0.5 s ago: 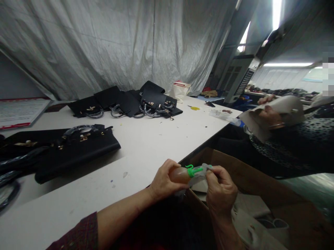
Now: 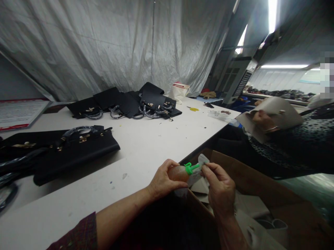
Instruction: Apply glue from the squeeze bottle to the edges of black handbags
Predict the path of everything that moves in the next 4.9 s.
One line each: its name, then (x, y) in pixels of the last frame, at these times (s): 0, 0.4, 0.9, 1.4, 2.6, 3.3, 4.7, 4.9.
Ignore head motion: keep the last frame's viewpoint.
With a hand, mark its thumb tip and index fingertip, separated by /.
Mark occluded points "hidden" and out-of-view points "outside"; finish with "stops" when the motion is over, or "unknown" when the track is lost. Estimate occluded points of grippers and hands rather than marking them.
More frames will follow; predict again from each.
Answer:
thin translucent white wrapping scrap: (194, 178) (196, 180) (198, 177) (202, 174) (200, 176) (196, 168) (199, 177) (198, 177)
left hand: (190, 188)/(180, 169) (191, 190)/(181, 170) (191, 189)/(180, 171) (189, 187)/(178, 171) (190, 188)/(180, 171) (187, 180)/(178, 168) (185, 185)/(183, 169) (186, 187)/(183, 171)
right hand: (205, 167)/(203, 168) (207, 168)/(208, 176) (211, 166)/(209, 173) (217, 164)/(216, 171) (207, 165)/(207, 168) (205, 162)/(206, 164) (209, 165)/(209, 166) (208, 165)/(209, 166)

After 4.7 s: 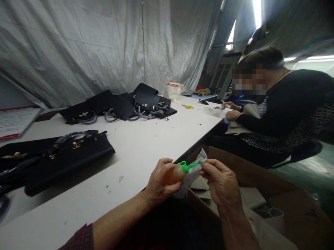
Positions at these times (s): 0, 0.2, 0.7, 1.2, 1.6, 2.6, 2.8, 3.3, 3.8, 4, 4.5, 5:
amber squeeze bottle with green nozzle: (177, 174) (176, 174) (176, 174) (161, 167) (159, 168) (160, 169) (160, 169) (158, 166) (159, 170) (160, 171) (160, 173) (159, 174)
thin translucent white wrapping scrap: (192, 174) (192, 174) (190, 169) (175, 168) (168, 173) (170, 174) (169, 175) (166, 177) (167, 175) (169, 171) stops
left hand: (180, 183)/(177, 167) (182, 185)/(177, 169) (179, 182)/(174, 167) (169, 177)/(157, 166) (165, 174)/(154, 165) (168, 178)/(156, 168) (168, 179)/(156, 168) (166, 174)/(155, 168) (164, 177)/(159, 168) (165, 179)/(159, 169) (166, 182)/(159, 171) (161, 180)/(162, 170)
right hand: (201, 162)/(202, 163) (200, 162)/(202, 162) (198, 162)/(198, 162) (182, 155)/(181, 153) (178, 154)/(180, 157) (180, 154)/(181, 154) (180, 154)/(182, 156) (172, 158)/(175, 161) (179, 150)/(181, 151) (182, 149)/(184, 151) (180, 150)/(182, 149) (177, 150)/(179, 151)

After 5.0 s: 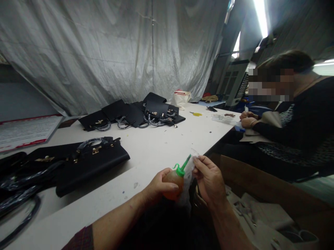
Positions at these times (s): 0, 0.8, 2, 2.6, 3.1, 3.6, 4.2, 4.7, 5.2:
amber squeeze bottle with green nozzle: (174, 182) (177, 186) (176, 185) (176, 186) (178, 185) (179, 186) stops
thin translucent white wrapping scrap: (188, 181) (193, 183) (191, 181) (195, 178) (194, 183) (195, 185) (193, 184) (196, 175) (200, 186)
left hand: (178, 189)/(177, 178) (182, 196)/(178, 183) (179, 191)/(178, 181) (180, 192)/(179, 181) (185, 197)/(177, 183) (188, 203)/(176, 185) (185, 197)/(178, 183) (188, 199)/(177, 184) (192, 201)/(178, 186)
right hand: (194, 158)/(195, 159) (197, 162)/(198, 165) (196, 167)/(194, 172) (202, 166)/(199, 167) (199, 166)/(200, 168) (199, 165)/(201, 170) (197, 173)/(198, 177) (201, 170)/(200, 168) (202, 171)/(203, 173)

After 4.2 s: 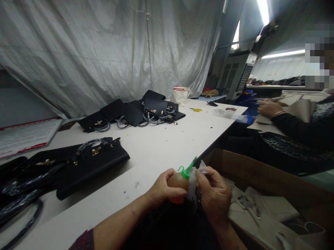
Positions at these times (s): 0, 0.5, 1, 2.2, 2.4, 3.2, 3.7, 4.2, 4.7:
amber squeeze bottle with green nozzle: (179, 183) (180, 183) (182, 184) (181, 183) (180, 184) (180, 193) (180, 193) (179, 191) (181, 190)
thin translucent white wrapping scrap: (193, 182) (196, 172) (200, 183) (197, 187) (194, 188) (196, 189) (196, 194) (195, 188) (198, 184)
left hand: (186, 195)/(178, 181) (189, 197)/(177, 182) (194, 199)/(179, 184) (192, 198)/(177, 184) (189, 200)/(178, 185) (184, 204)/(185, 187) (183, 204)/(185, 187) (183, 201)/(186, 186) (186, 202)/(184, 186)
right hand: (197, 171)/(198, 174) (201, 167)/(200, 165) (202, 168)/(204, 170) (201, 169)/(204, 172) (201, 167)/(201, 171) (204, 176)/(205, 185) (204, 178)/(204, 187) (201, 177)/(199, 181) (204, 175)/(207, 172)

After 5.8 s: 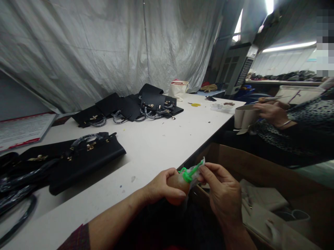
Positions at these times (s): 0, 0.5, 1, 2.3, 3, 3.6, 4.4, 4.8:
amber squeeze bottle with green nozzle: (179, 185) (180, 186) (179, 184) (178, 183) (172, 175) (178, 181) stops
thin translucent white wrapping scrap: (196, 177) (197, 184) (195, 191) (192, 193) (188, 196) (190, 194) (193, 197) (193, 201)
left hand: (186, 198)/(180, 182) (188, 200)/(181, 184) (189, 199)/(180, 183) (187, 196)/(178, 181) (178, 181)/(177, 171) (186, 191)/(177, 178) (190, 196)/(177, 180) (190, 196)/(177, 181)
right hand: (202, 166)/(201, 166) (202, 167)/(203, 174) (200, 164)/(202, 174) (200, 167)/(203, 180) (198, 166)/(195, 171) (198, 162)/(199, 161) (201, 167)/(200, 169) (201, 165)/(203, 172)

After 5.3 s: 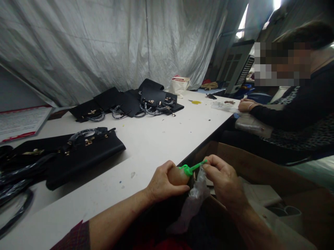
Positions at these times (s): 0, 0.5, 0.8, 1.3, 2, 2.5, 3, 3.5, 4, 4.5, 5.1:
amber squeeze bottle with green nozzle: (179, 176) (179, 177) (177, 176) (175, 171) (172, 167) (167, 159) (171, 162) (175, 169) (175, 172) (176, 177) (176, 173)
thin translucent white wrapping scrap: (195, 198) (191, 198) (189, 197) (190, 193) (195, 199) hidden hidden hidden hidden hidden hidden
left hand: (190, 189)/(176, 175) (188, 192)/(176, 176) (188, 191)/(176, 175) (184, 179)/(176, 167) (181, 173)/(171, 164) (174, 162)/(165, 157) (180, 170)/(168, 162) (186, 181)/(173, 167) (183, 182)/(173, 171) (184, 190)/(176, 174) (187, 184)/(175, 169)
right hand: (202, 164)/(206, 170) (204, 170)/(206, 175) (202, 171)/(204, 179) (200, 162)/(198, 162) (198, 156)/(196, 158) (174, 186)/(175, 187) (189, 170)/(188, 178) (192, 154)/(193, 160) (190, 155)/(192, 167) (193, 166)/(193, 176) (211, 170)/(205, 168)

